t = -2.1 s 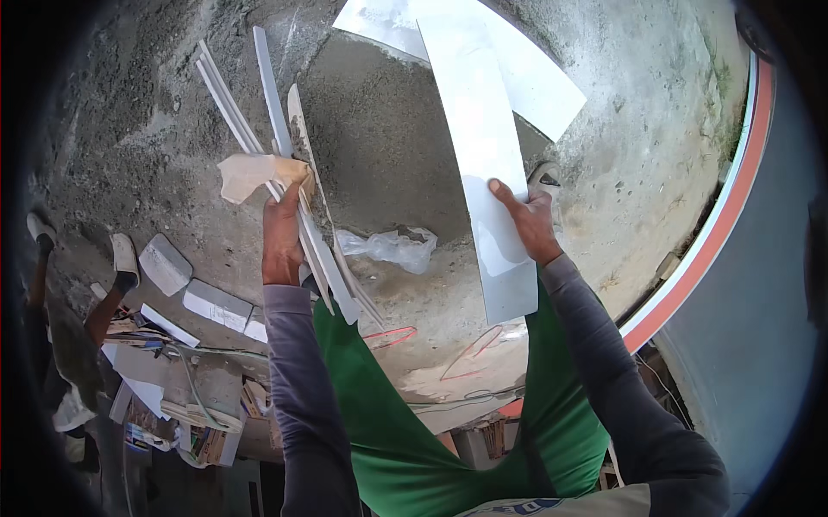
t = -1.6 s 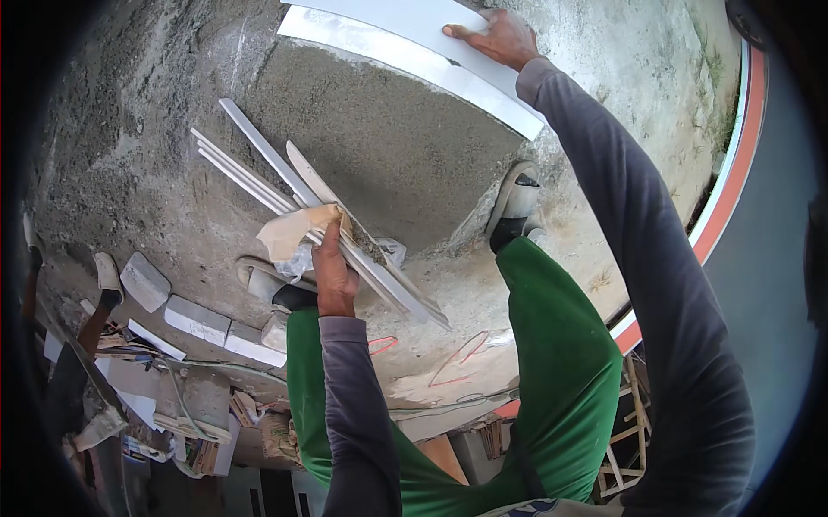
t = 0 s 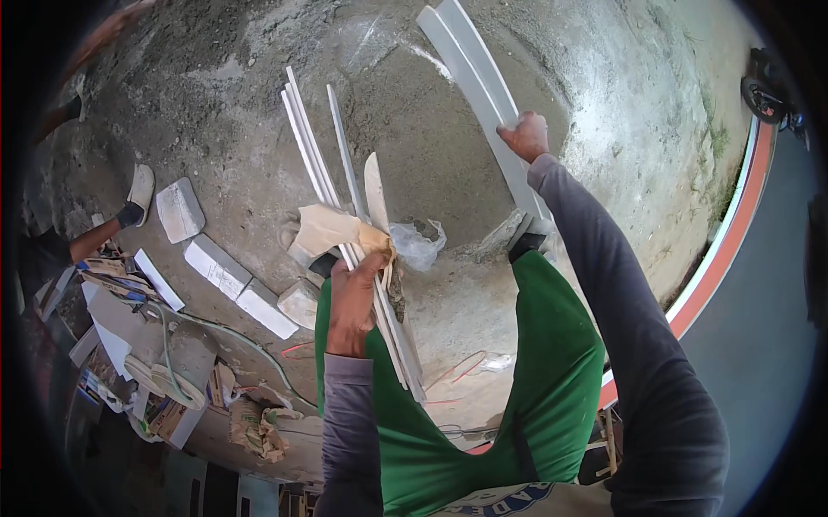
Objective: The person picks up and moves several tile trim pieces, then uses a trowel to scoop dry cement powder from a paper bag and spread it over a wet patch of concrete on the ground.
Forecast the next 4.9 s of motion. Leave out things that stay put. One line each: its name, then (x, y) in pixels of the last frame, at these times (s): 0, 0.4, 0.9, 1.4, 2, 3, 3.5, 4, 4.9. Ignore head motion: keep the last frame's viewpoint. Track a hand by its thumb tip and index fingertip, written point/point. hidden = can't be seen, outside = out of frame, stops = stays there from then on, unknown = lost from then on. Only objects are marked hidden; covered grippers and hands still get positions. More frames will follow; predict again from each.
bundle of thin tile trim strips: (356, 239) (417, 236) (375, 264) (199, 414) (334, 475) (329, 467) (301, 467) (236, 495) (196, 464)
wide white tile offcut: (484, 114) (499, 129) (485, 257) (452, 479) outside (177, 499) (105, 431) (103, 361) (131, 330)
wide white tile offcut: (499, 97) (523, 119) (529, 269) outside hidden (164, 511) (94, 436) (99, 369) (129, 335)
left hand: (381, 257)/(387, 253) (440, 254)/(439, 247) (407, 291)/(408, 279) (219, 452)/(222, 422) (355, 487)/(356, 484) (335, 475)/(349, 471) (303, 477)/(318, 476) (218, 487)/(239, 490) (176, 472)/(182, 472)
right hand: (501, 127)/(514, 125) (510, 129)/(519, 129) (517, 262)/(508, 241) (505, 492)/(511, 453) outside (164, 489)/(157, 471) (97, 420)/(94, 407) (98, 348)/(97, 342) (128, 319)/(128, 314)

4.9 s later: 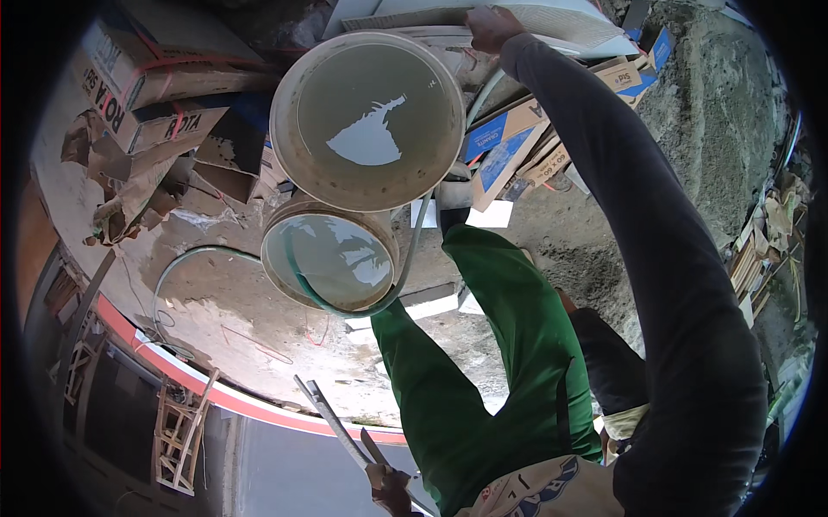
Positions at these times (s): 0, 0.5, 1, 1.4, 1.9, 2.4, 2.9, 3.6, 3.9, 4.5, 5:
bundle of thin tile trim strips: (362, 452) (392, 419) (488, 432) (421, 472) (330, 487) (274, 427) (249, 371) (237, 346) (246, 374) (239, 386) (224, 373)
wide white tile offcut: (446, 30) (478, 27) stops
wide white tile offcut: (446, 17) (485, 13) stops
left hand: (390, 472)/(384, 470) (408, 472)/(405, 463) (473, 459)/(476, 429) (419, 504)/(438, 470) (339, 501)/(332, 480) (283, 457)/(269, 444) (243, 402)/(230, 391) (236, 388)/(217, 370) (254, 407)/(239, 395) (262, 421)/(244, 410) (248, 413)/(230, 396)
right hand: (468, 48)/(469, 32) (537, 250)/(537, 235) (533, 441)/(493, 409) (407, 455)/(395, 436) outside/(386, 503) (475, 412)/(468, 413) (385, 420)/(381, 420) (362, 421)/(365, 417) (394, 417)/(393, 412) (447, 416)/(445, 410) (423, 395)/(420, 390)

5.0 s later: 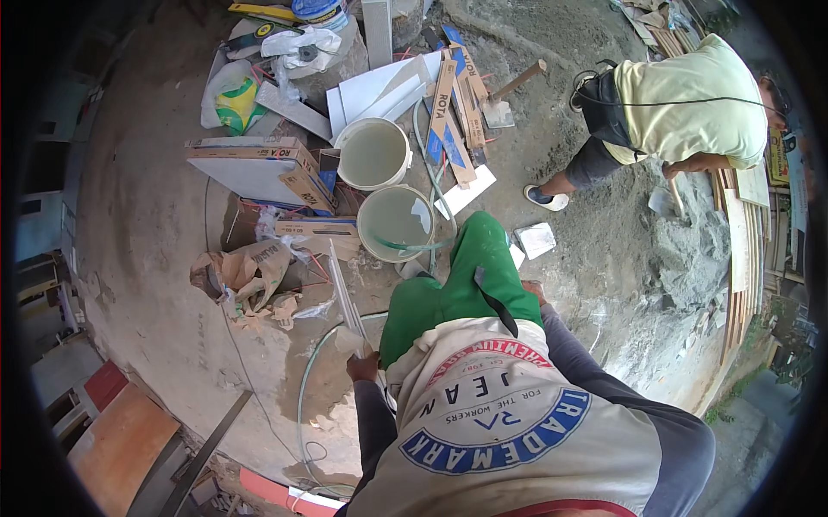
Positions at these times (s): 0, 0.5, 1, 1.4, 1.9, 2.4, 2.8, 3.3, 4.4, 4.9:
bundle of thin tile trim strips: (351, 317) (336, 247) (383, 81) (399, 40) (412, 43) (358, 44) (376, 40) (382, 27) (394, 25) (394, 25)
left hand: (378, 354)/(362, 353) (353, 297)/(338, 294) (366, 112)/(353, 114) (385, 52)/(377, 51) (399, 44)/(396, 47) (393, 52)/(390, 55) (404, 51)/(403, 52) (410, 45)/(405, 44) (396, 263)/(393, 261) (356, 290)/(352, 290)
right hand: (516, 284)/(515, 288) (513, 253)/(518, 256) (467, 137)/(474, 140) (478, 124)/(484, 129) (479, 120)/(485, 125) (480, 123)/(485, 127) (482, 126)/(487, 131) (483, 126)/(488, 132) (486, 204)/(485, 212) (464, 313)/(463, 316)

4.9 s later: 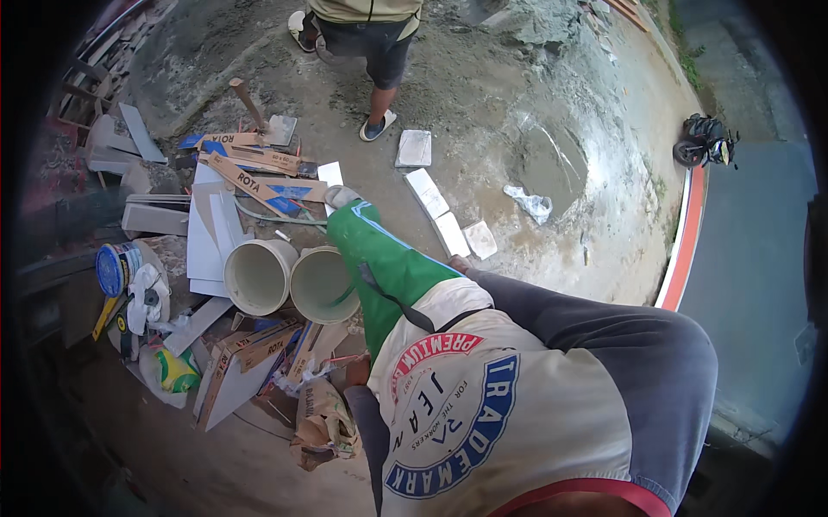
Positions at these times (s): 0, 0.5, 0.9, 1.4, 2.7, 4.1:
left hand: (369, 354)/(370, 355) (376, 351)/(380, 353) (442, 367)/(439, 368) (441, 333)/(441, 333) (558, 379)/(555, 380) (501, 439)/(500, 436)
right hand: (440, 272)/(445, 273) (503, 312)/(505, 313) (553, 321)/(554, 322) (562, 344)/(557, 349) (618, 303)/(620, 304) (542, 333)/(543, 328)

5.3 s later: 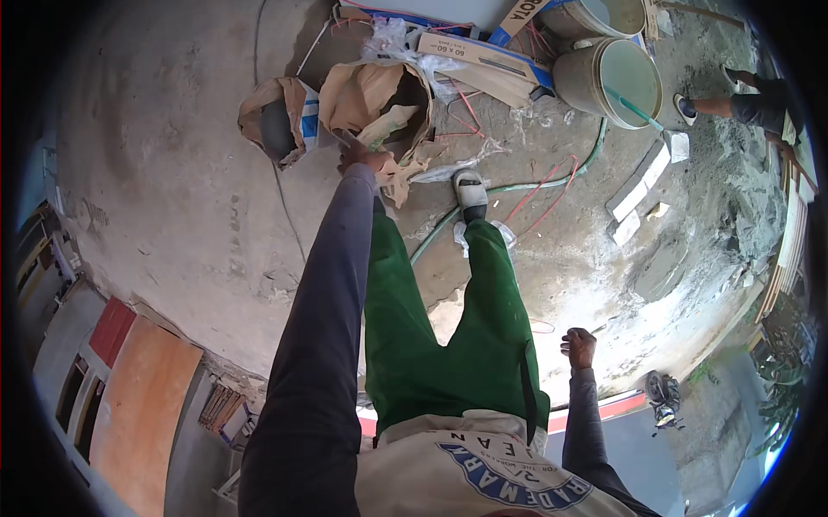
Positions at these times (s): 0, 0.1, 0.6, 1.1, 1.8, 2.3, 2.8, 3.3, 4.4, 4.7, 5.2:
brown paper cement bag: (375, 103) (375, 103) (375, 103) (387, 112) (402, 128) (423, 128) (414, 128) (411, 127) (565, 357) (617, 371) (633, 322)
large torn piece of brown paper: (392, 149) (402, 150) (392, 189) (425, 198) (342, 226) (337, 210) (318, 282) (327, 253) hidden hidden hidden
left hand: (376, 151)/(342, 128) (390, 160)/(365, 142) (415, 249)/(413, 233) (381, 144)/(370, 146) (343, 164)/(340, 174) (362, 188)/(364, 200) (283, 287)/(264, 279) (361, 114)/(338, 113) (542, 323)/(522, 318) (614, 343)/(601, 337) (624, 300)/(615, 293)
right hand: (568, 328)/(565, 329) (554, 341)/(551, 343) (396, 176)/(402, 163) (365, 166)/(368, 170) (389, 160)/(384, 175) (368, 143)/(371, 145) (404, 194)/(406, 209) (434, 180)/(426, 191) (553, 393)/(538, 396) (604, 406)/(591, 404) (623, 348)/(613, 352)

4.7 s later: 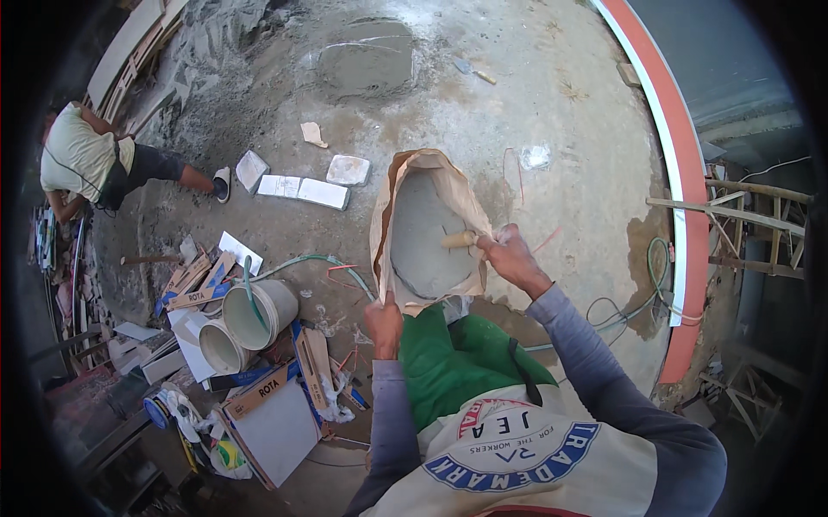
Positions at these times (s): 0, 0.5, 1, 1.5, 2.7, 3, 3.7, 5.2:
brown paper cement bag: (430, 230) (406, 141) (403, 141) (410, 131) stops
pointed trowel with wooden handle: (471, 70) (471, 70) (471, 70) (471, 70) (459, 109) (459, 83) (483, 41) (423, 133)
left hand: (391, 290)/(394, 310) (388, 187)/(389, 204) (408, 198)/(409, 212) (498, 170)/(501, 182) (459, 118)/(460, 123) (453, 124)/(452, 130) (450, 128)/(447, 131) (417, 154)/(425, 163)
right hand: (478, 239)/(492, 247) (441, 135)/(458, 135) (435, 136)/(443, 137) (493, 86)/(495, 80) (474, 109)/(464, 110) (473, 87)/(471, 88) (480, 40)/(479, 44) (419, 133)/(415, 132)

